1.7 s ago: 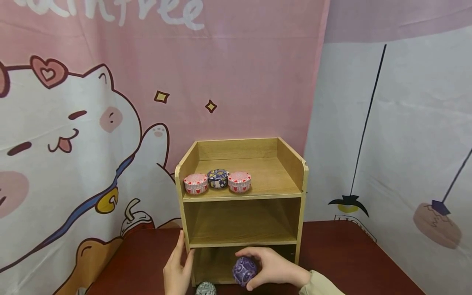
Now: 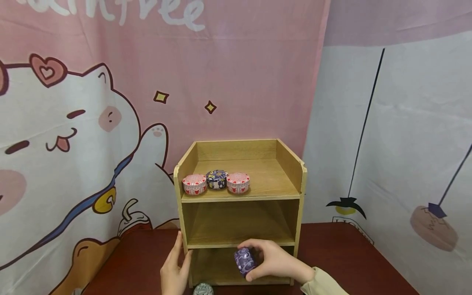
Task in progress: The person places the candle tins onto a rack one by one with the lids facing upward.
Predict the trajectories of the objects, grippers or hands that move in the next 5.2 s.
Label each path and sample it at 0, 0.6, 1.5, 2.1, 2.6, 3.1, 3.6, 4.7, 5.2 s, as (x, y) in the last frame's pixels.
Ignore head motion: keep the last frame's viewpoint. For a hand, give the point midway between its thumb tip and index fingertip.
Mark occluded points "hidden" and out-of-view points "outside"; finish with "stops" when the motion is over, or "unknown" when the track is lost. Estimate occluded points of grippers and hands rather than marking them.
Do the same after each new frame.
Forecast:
purple candle tin: (246, 261) (247, 255) (248, 251) (248, 247) (248, 245) (250, 244) (249, 243) (249, 241) (251, 239)
right hand: (246, 262) (247, 255) (246, 251) (247, 248) (248, 245) (249, 243) (249, 241) (250, 238) (252, 237)

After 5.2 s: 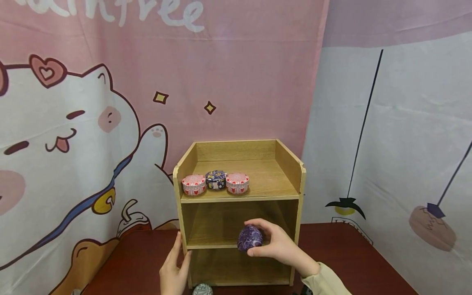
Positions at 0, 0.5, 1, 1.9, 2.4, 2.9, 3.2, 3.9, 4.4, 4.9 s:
purple candle tin: (250, 239) (250, 237) (250, 235) (251, 227) (253, 221) (258, 211) (261, 199) (261, 175) (261, 167) (259, 164)
right hand: (251, 237) (251, 235) (252, 232) (253, 225) (255, 219) (261, 209) (265, 196) (264, 171) (263, 162) (262, 160)

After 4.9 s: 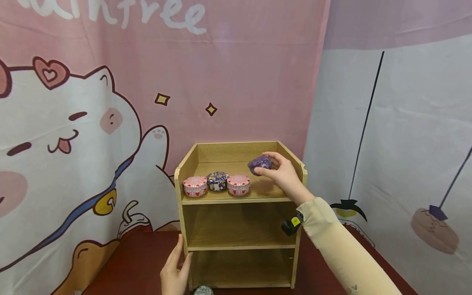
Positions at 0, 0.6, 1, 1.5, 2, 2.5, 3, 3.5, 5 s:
purple candle tin: (260, 166) (259, 169) (259, 171) (260, 172) (259, 174) stops
right hand: (263, 162) (263, 166) (263, 168) (264, 169) (262, 171) stops

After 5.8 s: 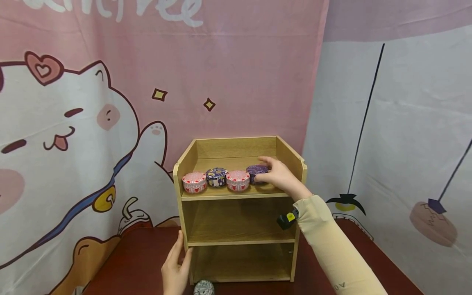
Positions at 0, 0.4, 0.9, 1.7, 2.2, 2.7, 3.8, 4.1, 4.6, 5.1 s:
right hand: (262, 167) (267, 160) (276, 166) (259, 241) (238, 270) (225, 274) (208, 288) (207, 289) stops

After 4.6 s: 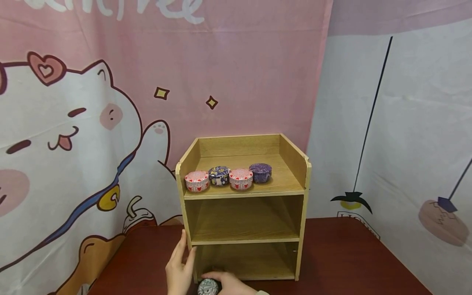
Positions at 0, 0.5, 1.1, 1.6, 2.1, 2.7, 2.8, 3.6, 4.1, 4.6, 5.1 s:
gray and white patterned candle tin: (208, 288) (209, 288) (210, 288) (216, 285) (221, 283) (224, 280) (224, 281) (226, 282) (227, 281) (231, 281) (233, 279)
right hand: (209, 289) (209, 290) (211, 289) (217, 285) (222, 282) (225, 281) (225, 282) (228, 282) (229, 281) (233, 278) (234, 276)

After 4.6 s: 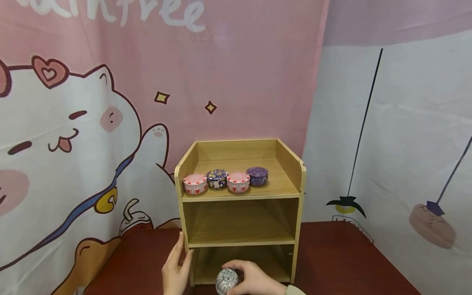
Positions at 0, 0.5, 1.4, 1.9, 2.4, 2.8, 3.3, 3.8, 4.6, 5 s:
gray and white patterned candle tin: (227, 282) (229, 280) (235, 274) (237, 272) (237, 271) (238, 270) (238, 270) (238, 269) (239, 266) (240, 265)
right hand: (229, 280) (230, 278) (236, 273) (239, 273) (240, 270) (239, 270) (240, 270) (240, 269) (242, 265) (241, 263)

